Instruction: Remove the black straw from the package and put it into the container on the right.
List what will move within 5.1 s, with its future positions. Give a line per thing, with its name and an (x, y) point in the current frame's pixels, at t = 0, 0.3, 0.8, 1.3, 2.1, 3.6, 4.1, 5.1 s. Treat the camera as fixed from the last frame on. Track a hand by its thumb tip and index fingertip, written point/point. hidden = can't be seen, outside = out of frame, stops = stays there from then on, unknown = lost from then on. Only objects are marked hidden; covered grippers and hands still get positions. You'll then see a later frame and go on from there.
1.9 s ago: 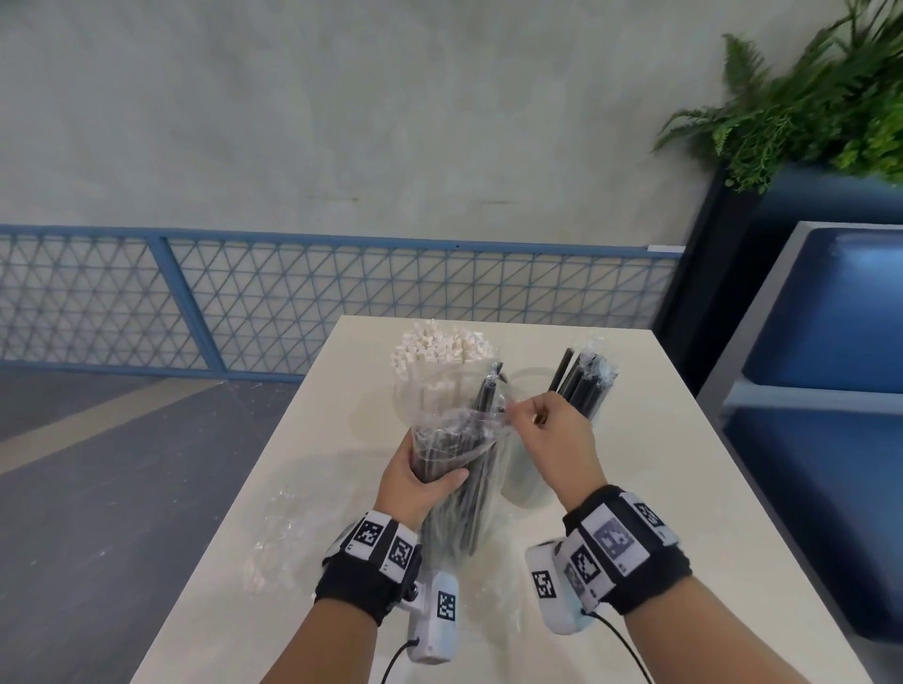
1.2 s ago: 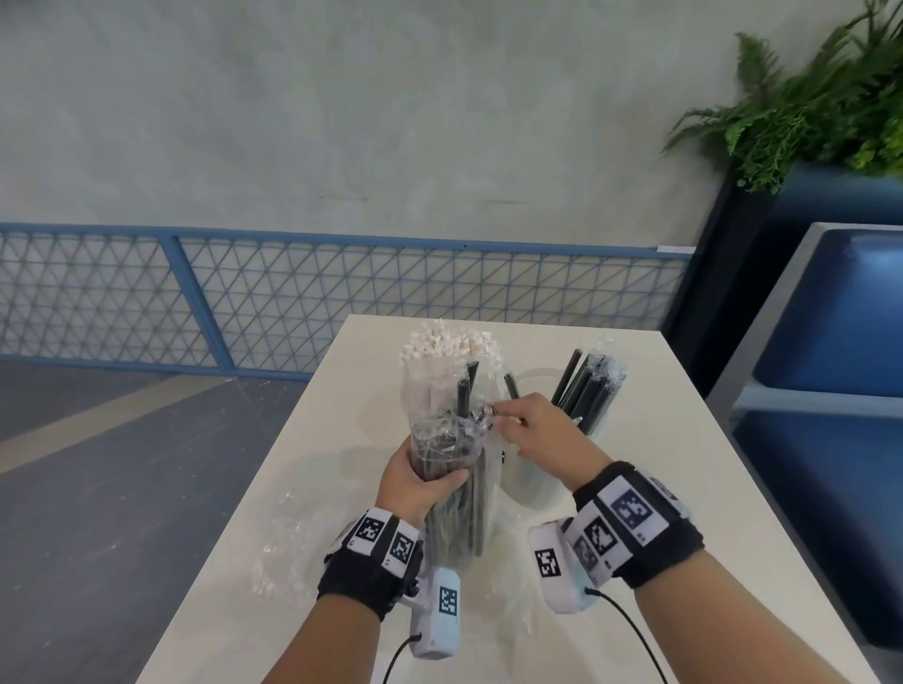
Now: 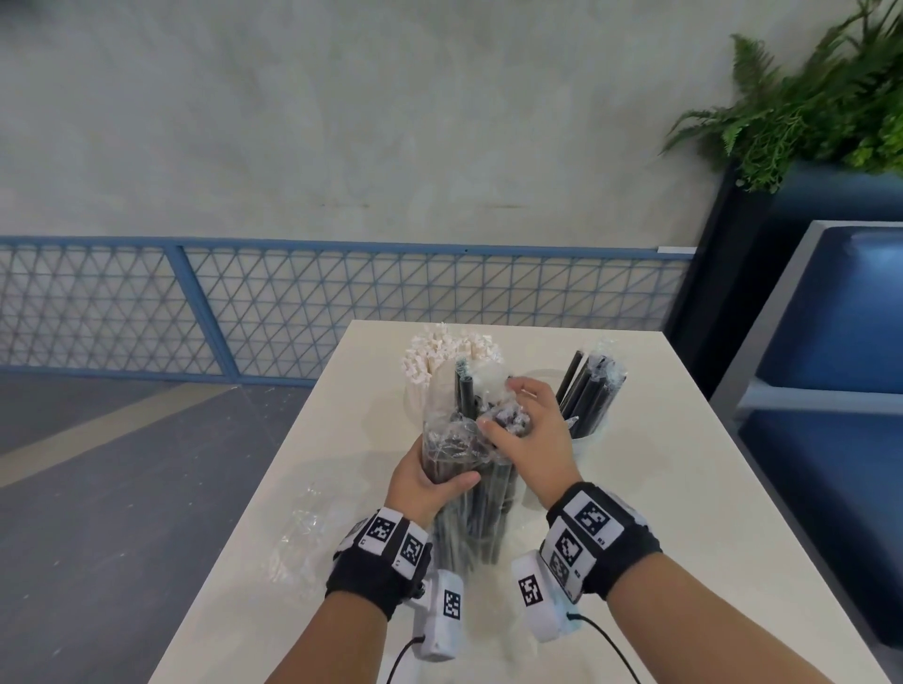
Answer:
bunch of wrapped black straws: (494, 477) (500, 451) (512, 416) (523, 394) (613, 340) (561, 404) (560, 394) hidden
right hand: (477, 420)/(490, 398) (482, 399)/(496, 383) (497, 372)/(508, 360) (491, 418)/(494, 377) (598, 310)/(605, 313) (531, 412)/(587, 348) (550, 390)/(555, 332) (480, 470)/(475, 412)

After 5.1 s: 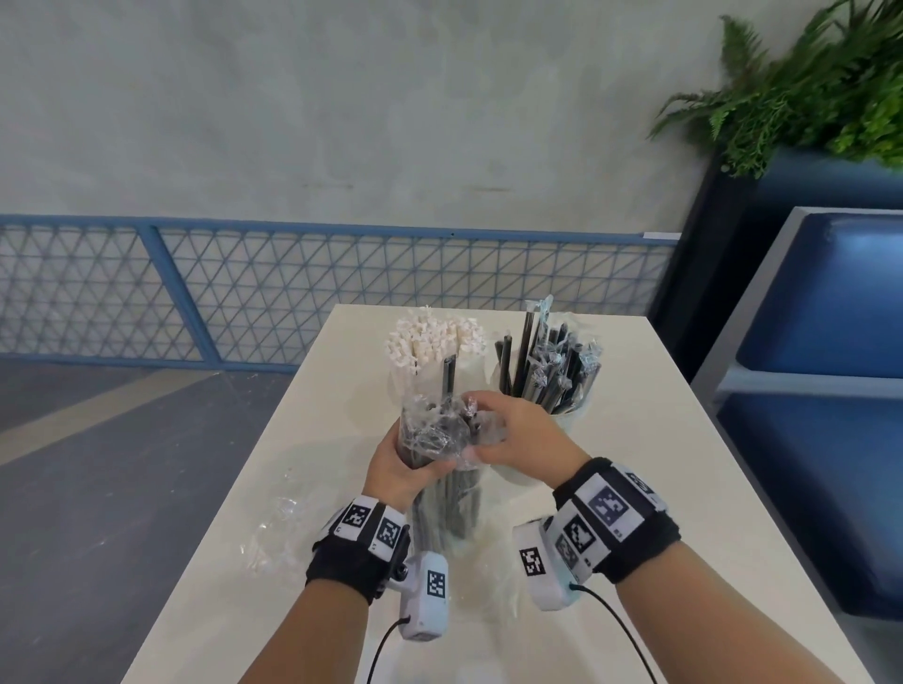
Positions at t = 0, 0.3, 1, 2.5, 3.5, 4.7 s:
bunch of wrapped black straws: (464, 479) (467, 482) (477, 451) (494, 444) (565, 336) (598, 279)
left hand: (455, 463)/(433, 422) (457, 477)/(444, 430) (457, 464)/(445, 427) (460, 402)/(432, 352) (461, 452)/(441, 425) (448, 453)/(436, 427)
right hand: (464, 452)/(460, 395) (438, 460)/(449, 405) (445, 415)/(448, 412) (469, 405)/(464, 405) (526, 332)/(532, 325) (573, 272)/(584, 265)

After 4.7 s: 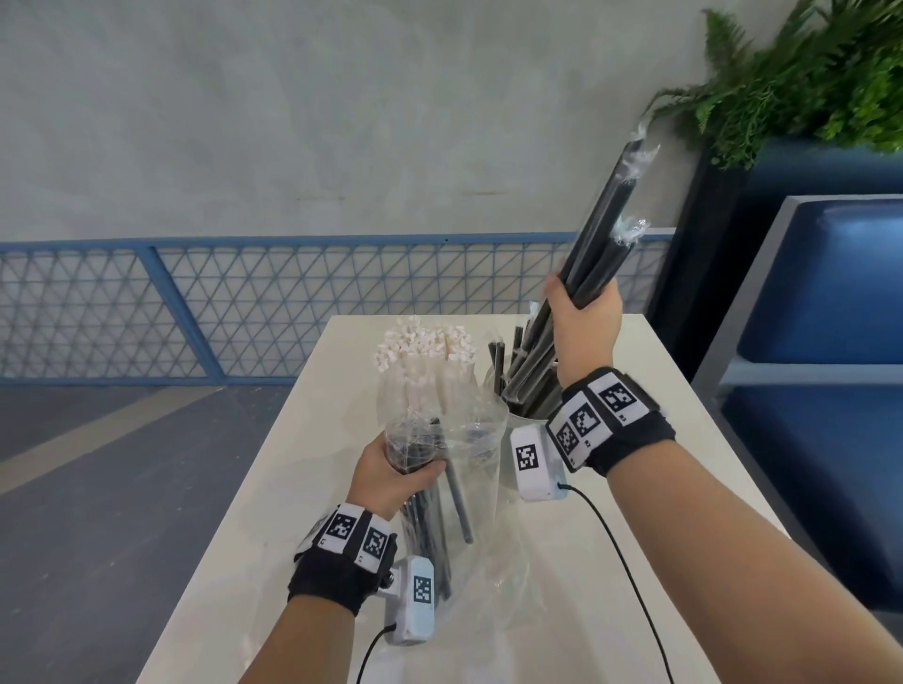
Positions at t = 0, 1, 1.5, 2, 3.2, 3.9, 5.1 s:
clear plastic straw package: (449, 479) (443, 474) (435, 481) (440, 481) (440, 471) (438, 456) (456, 528)
bunch of wrapped black straws: (580, 282) (530, 384) hidden hidden hidden hidden hidden
bunch of wrapped black straws: (426, 508) (429, 504) (437, 510) (448, 502) (607, 310) (527, 379) (512, 376)
left hand: (440, 463)/(427, 438) (447, 463)/(427, 431) (469, 509)/(428, 408) (476, 514)/(431, 395) (440, 452)/(423, 438) (436, 432)/(435, 431) (410, 487)/(380, 493)
right hand: (554, 276)/(565, 269) (492, 365)/(487, 354) (423, 481)/(432, 438) (412, 457)/(434, 436) (589, 276)/(610, 274) (499, 376)/(516, 367) (531, 503)/(536, 482)

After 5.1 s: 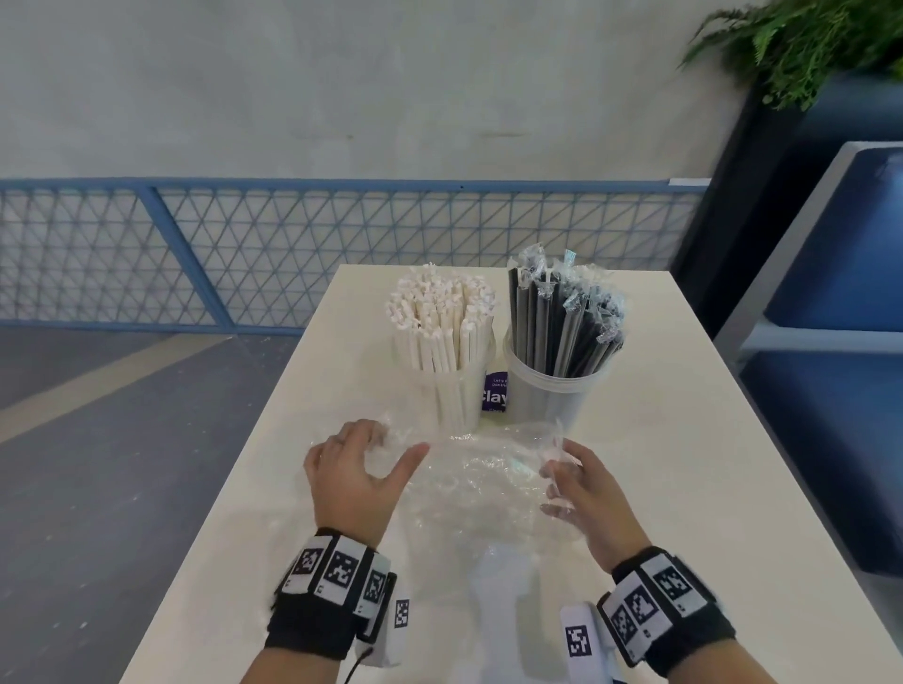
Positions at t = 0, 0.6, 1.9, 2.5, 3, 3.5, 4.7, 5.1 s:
clear plastic straw package: (473, 487) (460, 500) (440, 523) (472, 536) (497, 533) (517, 537) stops
left hand: (425, 443)/(393, 447) (355, 430)/(356, 469) (366, 458)/(355, 441) (470, 582)/(452, 501) (453, 585)/(440, 485) (587, 374)/(500, 282) (587, 322)/(581, 244) (571, 364)/(517, 260)
right hand: (548, 463)/(553, 441) (566, 487)/(556, 460) (467, 587)/(479, 499) (501, 602)/(513, 493) (544, 593)/(562, 485) (560, 364)/(619, 297) (566, 284)/(560, 260) (560, 369)/(586, 275)

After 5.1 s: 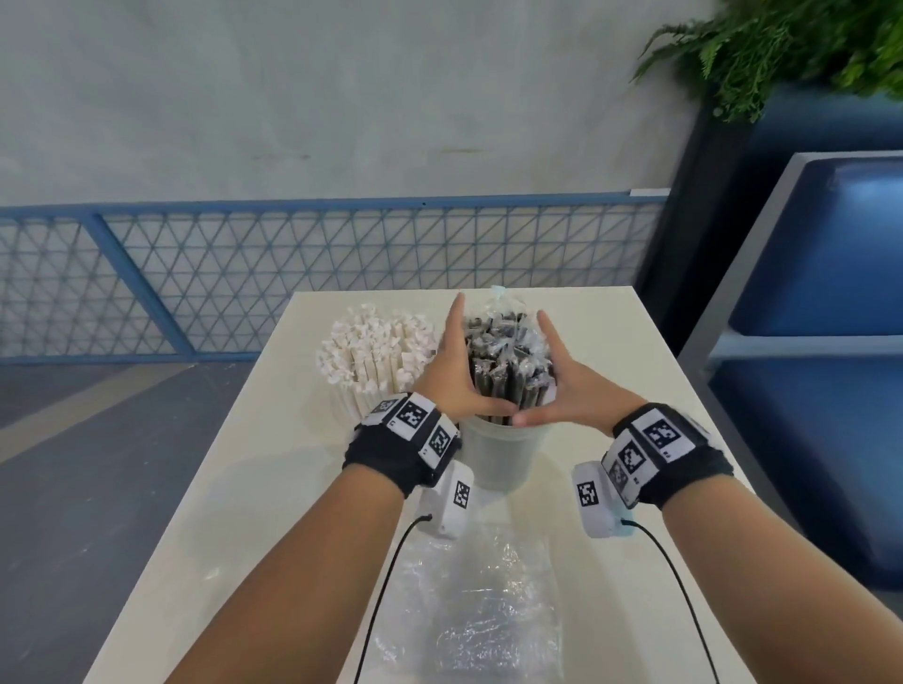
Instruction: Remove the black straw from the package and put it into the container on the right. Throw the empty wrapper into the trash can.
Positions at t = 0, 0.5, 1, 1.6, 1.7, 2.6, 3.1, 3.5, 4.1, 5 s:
clear plastic straw package: (477, 604) (477, 604) (477, 604) (409, 661) (404, 663) (350, 489) (404, 475) (592, 545) hidden hidden
empty clear plastic wrapper: (226, 625) (226, 625) (226, 625) (226, 625) (226, 625) (313, 441) (406, 447) (596, 528) hidden hidden
left hand: (521, 410)/(461, 297) (536, 374)/(497, 289) (437, 460)/(429, 447) (367, 543)/(382, 535) (365, 539)/(378, 528) (276, 505)/(297, 500) (341, 493)/(343, 463) (507, 511)/(524, 475) unknown
right hand: (508, 417)/(535, 310) (522, 337)/(540, 284) (496, 438)/(510, 394) (386, 587)/(389, 537) (386, 569)/(387, 556) (414, 461)/(401, 425) (446, 500)/(464, 470) (655, 560)/(652, 516) unknown

